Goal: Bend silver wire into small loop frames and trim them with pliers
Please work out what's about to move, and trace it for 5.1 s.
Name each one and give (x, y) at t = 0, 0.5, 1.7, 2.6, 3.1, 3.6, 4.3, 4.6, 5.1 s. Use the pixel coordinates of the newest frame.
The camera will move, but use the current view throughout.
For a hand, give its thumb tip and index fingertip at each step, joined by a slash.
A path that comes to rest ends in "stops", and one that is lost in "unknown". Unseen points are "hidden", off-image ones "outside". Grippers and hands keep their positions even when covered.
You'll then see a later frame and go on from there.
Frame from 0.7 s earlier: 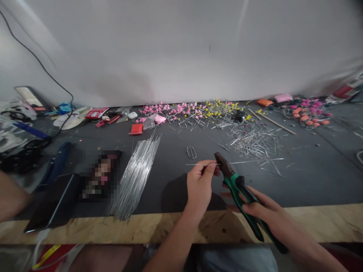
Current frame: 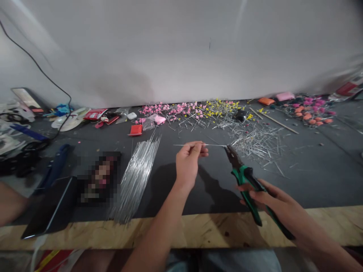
green-handled pliers: (244, 178) (253, 180) (257, 185) (256, 183) (260, 175) (264, 160) stops
small wire loop frame: (192, 153) (192, 153) (192, 153) (192, 153) (192, 153) (192, 148) (188, 144) (187, 139) (184, 136)
thin silver wire piece: (196, 145) (177, 147) (179, 141) (182, 141) (192, 143) (194, 145) (197, 149) (198, 145) (198, 144)
thin silver wire piece: hidden hidden (207, 163) (200, 173) stops
left hand: (201, 144)/(202, 145) (182, 145)/(183, 144) (185, 148)/(186, 148) (181, 148)/(183, 150) (198, 157)/(190, 145) (198, 157)/(193, 144) (193, 152)/(193, 143) (191, 144)/(186, 138) (184, 140)/(181, 136)
right hand: (249, 190)/(240, 185) (260, 198)/(260, 195) (218, 154)/(214, 156) (252, 190)/(255, 170) (262, 186)/(260, 170) (232, 159)/(230, 151) (200, 146)/(200, 147) (202, 147)/(202, 147) (206, 147)/(205, 148)

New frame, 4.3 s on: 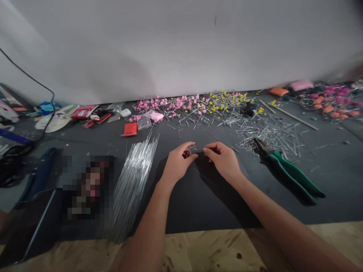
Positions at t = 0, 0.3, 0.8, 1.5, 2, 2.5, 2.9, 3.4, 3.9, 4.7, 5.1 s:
small wire loop frame: (191, 150) (191, 144) (186, 140) (190, 141) (187, 142) (190, 145) (189, 144) (191, 145) (197, 149) (198, 146) (197, 146)
left hand: (196, 156)/(196, 145) (194, 147)/(188, 139) (185, 143)/(182, 137) (191, 145)/(194, 141) (190, 145)/(192, 139) (195, 147)/(196, 141) (194, 146)/(195, 141) (196, 148)/(198, 142) (199, 149)/(200, 145) (190, 144)/(194, 141) (189, 144)/(192, 142)
right hand: (204, 149)/(204, 150) (208, 150)/(207, 150) (212, 150)/(211, 151) (213, 152)/(213, 151) (211, 152)/(212, 152) (211, 151)/(212, 151) (211, 151)/(212, 151) (210, 151)/(211, 151) (208, 152)/(210, 152) (209, 147)/(205, 146) (209, 148)/(205, 148)

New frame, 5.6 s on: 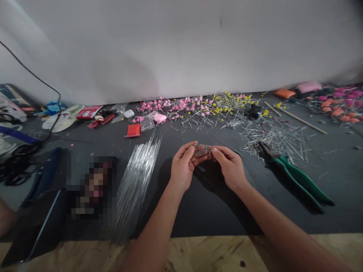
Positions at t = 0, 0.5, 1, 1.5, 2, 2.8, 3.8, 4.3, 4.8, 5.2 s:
small wire loop frame: (202, 150) (202, 151) (200, 150) (202, 150) (203, 152) (201, 151) (199, 154) (203, 153) (204, 154) (205, 159)
left hand: (194, 147)/(197, 143) (193, 147)/(196, 145) (192, 146)/(195, 144) (196, 147)/(199, 145) (195, 149)/(197, 146) (194, 148)/(196, 147) (193, 146)/(195, 147) (196, 147)/(199, 147) (197, 149)/(199, 148) (198, 152)/(201, 152)
right hand: (214, 150)/(209, 149) (213, 151)/(208, 149) (212, 150)/(208, 152) (211, 151)/(206, 150) (212, 151)/(208, 151) (211, 151)/(207, 152) (212, 162)/(206, 154) (213, 154)/(211, 154) (214, 154)/(211, 155) (215, 161)/(213, 161)

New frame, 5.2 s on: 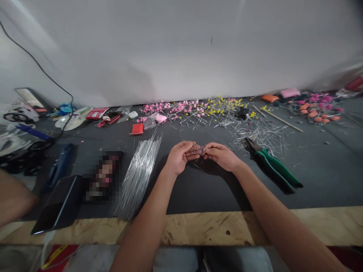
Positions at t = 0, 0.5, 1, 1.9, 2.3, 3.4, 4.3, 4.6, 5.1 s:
right hand: (206, 151)/(205, 151) (200, 154)/(199, 156) (201, 151)/(201, 155) (202, 147)/(200, 147) stops

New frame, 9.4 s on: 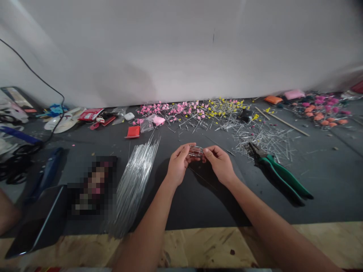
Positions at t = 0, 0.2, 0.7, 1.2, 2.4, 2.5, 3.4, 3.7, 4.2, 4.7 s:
left hand: (189, 147)/(195, 145) (190, 147)/(195, 145) (188, 146)/(193, 146) (196, 152)/(196, 146) (199, 154)/(197, 150) (199, 155)/(198, 150) (192, 150)/(193, 149) stops

